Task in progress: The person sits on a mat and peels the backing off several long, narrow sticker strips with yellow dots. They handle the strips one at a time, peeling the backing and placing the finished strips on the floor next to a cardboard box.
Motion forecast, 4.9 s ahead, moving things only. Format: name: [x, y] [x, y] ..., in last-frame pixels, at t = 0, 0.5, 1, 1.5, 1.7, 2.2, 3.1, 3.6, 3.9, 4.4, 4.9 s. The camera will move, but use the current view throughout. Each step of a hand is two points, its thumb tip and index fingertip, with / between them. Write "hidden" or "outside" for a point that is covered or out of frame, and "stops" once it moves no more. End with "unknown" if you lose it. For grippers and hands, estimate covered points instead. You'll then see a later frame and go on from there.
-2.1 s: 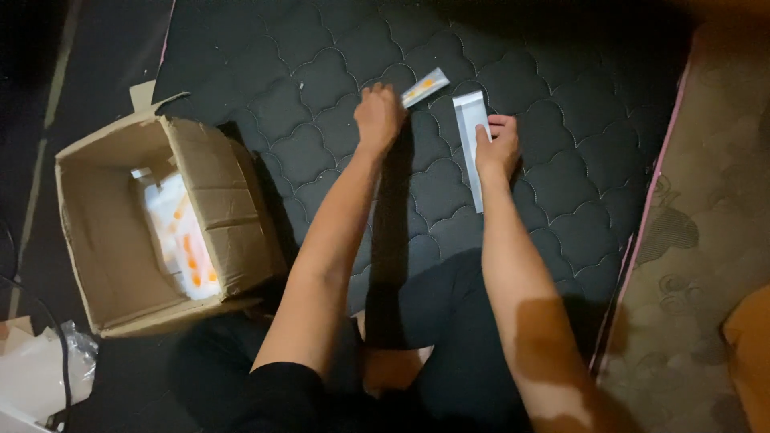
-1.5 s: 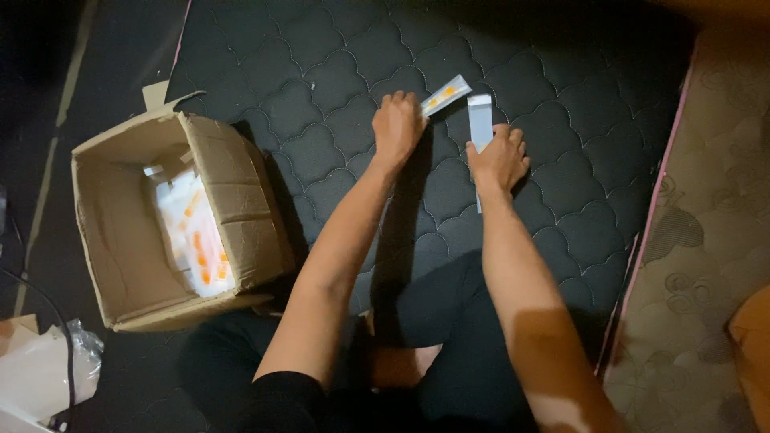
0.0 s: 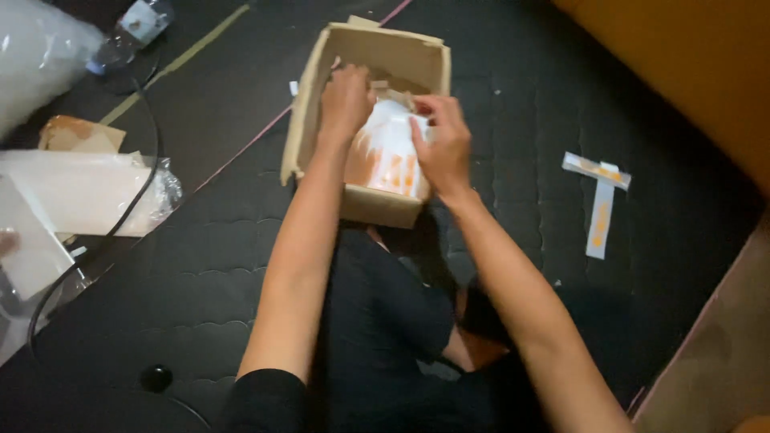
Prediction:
translucent strip with orange print: hidden hidden [405, 96] [516, 216] [536, 241] [518, 242] [548, 263] [533, 257] [532, 253] stops
left hand: [368, 91]/[365, 83] [394, 129]/[394, 118] [400, 101]/[397, 98] [482, 208]/[486, 200] [500, 228]/[504, 220] [522, 237]/[525, 225] [502, 257]/[500, 253] [481, 239]/[477, 240] [486, 237]/[479, 240] [489, 237]/[483, 241] [482, 233]/[479, 233]
right hand: [412, 123]/[414, 101] [405, 126]/[402, 112] [420, 98]/[422, 94] [551, 231]/[551, 216] [572, 251]/[578, 239] [487, 264]/[520, 233] [534, 252]/[524, 252] [588, 259]/[580, 268] [592, 258]/[586, 271] [591, 260]/[584, 265] [586, 263]/[582, 266]

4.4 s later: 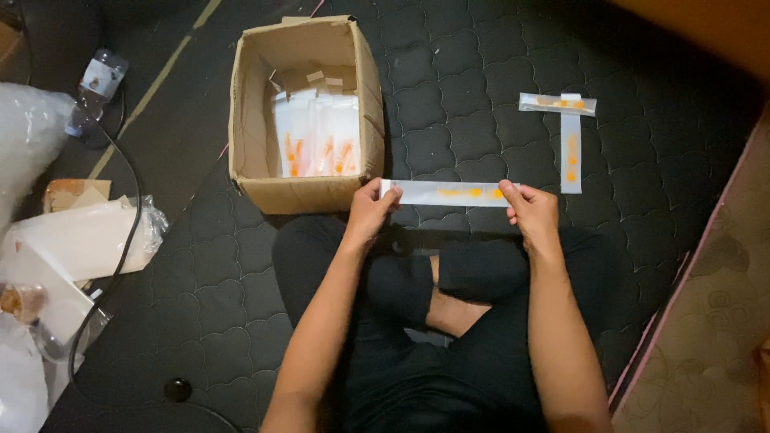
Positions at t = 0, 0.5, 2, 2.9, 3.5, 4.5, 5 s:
translucent strip with orange print: [448, 194] [447, 191] [447, 204] [445, 207] [444, 208] [473, 183] [471, 190]
left hand: [402, 191]/[400, 196] [398, 190]/[397, 192] [450, 140]/[447, 158] [445, 146]/[446, 158] [445, 148]/[445, 160] [427, 151]/[427, 148] [422, 196]/[420, 195]
right hand: [504, 182]/[504, 191] [501, 186]/[500, 192] [443, 225]/[437, 225] [441, 246]/[437, 247] [441, 245]/[435, 246] [496, 214]/[500, 210] [473, 196]/[473, 198]

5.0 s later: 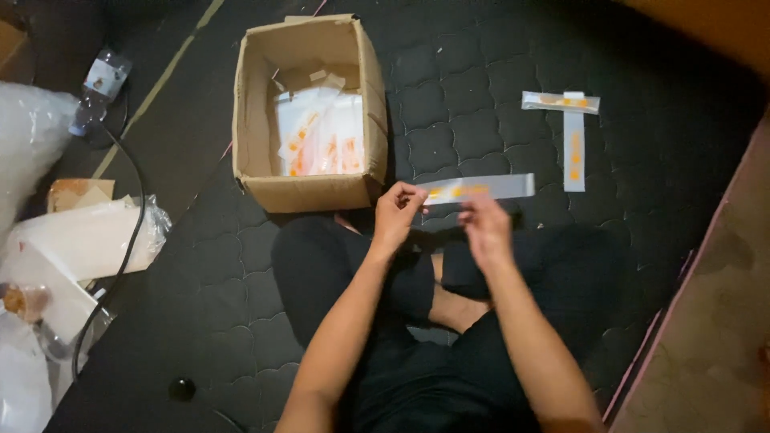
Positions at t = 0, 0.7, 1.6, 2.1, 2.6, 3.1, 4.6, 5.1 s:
translucent strip with orange print: [475, 189] [473, 184] [472, 191] [472, 191] [471, 191] [480, 194] [447, 194] [448, 195]
left hand: [426, 195]/[424, 193] [412, 187]/[411, 187] [412, 193]/[409, 196] [412, 191]/[408, 194] [411, 191]/[407, 194] [425, 220]/[423, 219] [460, 144]/[457, 154] [459, 144]/[455, 153]
right hand: [477, 195]/[477, 197] [511, 176]/[507, 180] [509, 181]/[509, 192] [510, 182]/[509, 193] [509, 182]/[509, 192] [516, 170]/[515, 168] [440, 254]/[438, 258] [441, 252]/[439, 258]

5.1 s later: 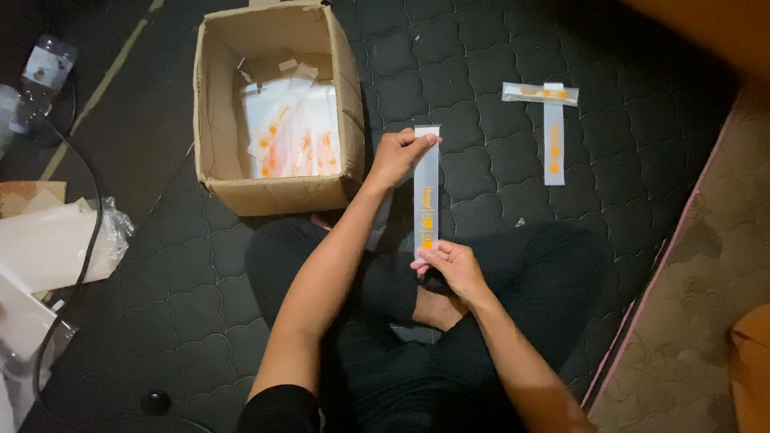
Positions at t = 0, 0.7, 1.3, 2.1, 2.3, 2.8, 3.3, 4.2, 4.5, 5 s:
translucent strip with orange print: [427, 192] [428, 205] [442, 201] [429, 194] [428, 193] [424, 206] [424, 207] [423, 207] [438, 195] [448, 187]
left hand: [438, 139]/[434, 148] [439, 159]/[437, 161] [452, 222]/[450, 223] [430, 160]/[430, 172] [429, 159]/[424, 176] [420, 150]/[423, 157] [421, 151]/[422, 160] [421, 152]/[424, 158] [416, 142]/[420, 146] [399, 188]/[398, 189]
right hand: [422, 252]/[420, 257] [415, 263]/[423, 263] [449, 196]/[429, 186] [441, 170]/[417, 169] [438, 187]/[417, 186] [435, 253]/[418, 254] [436, 252]/[417, 253] [433, 252]/[415, 254] [453, 244]/[450, 237] [484, 202]/[483, 189]

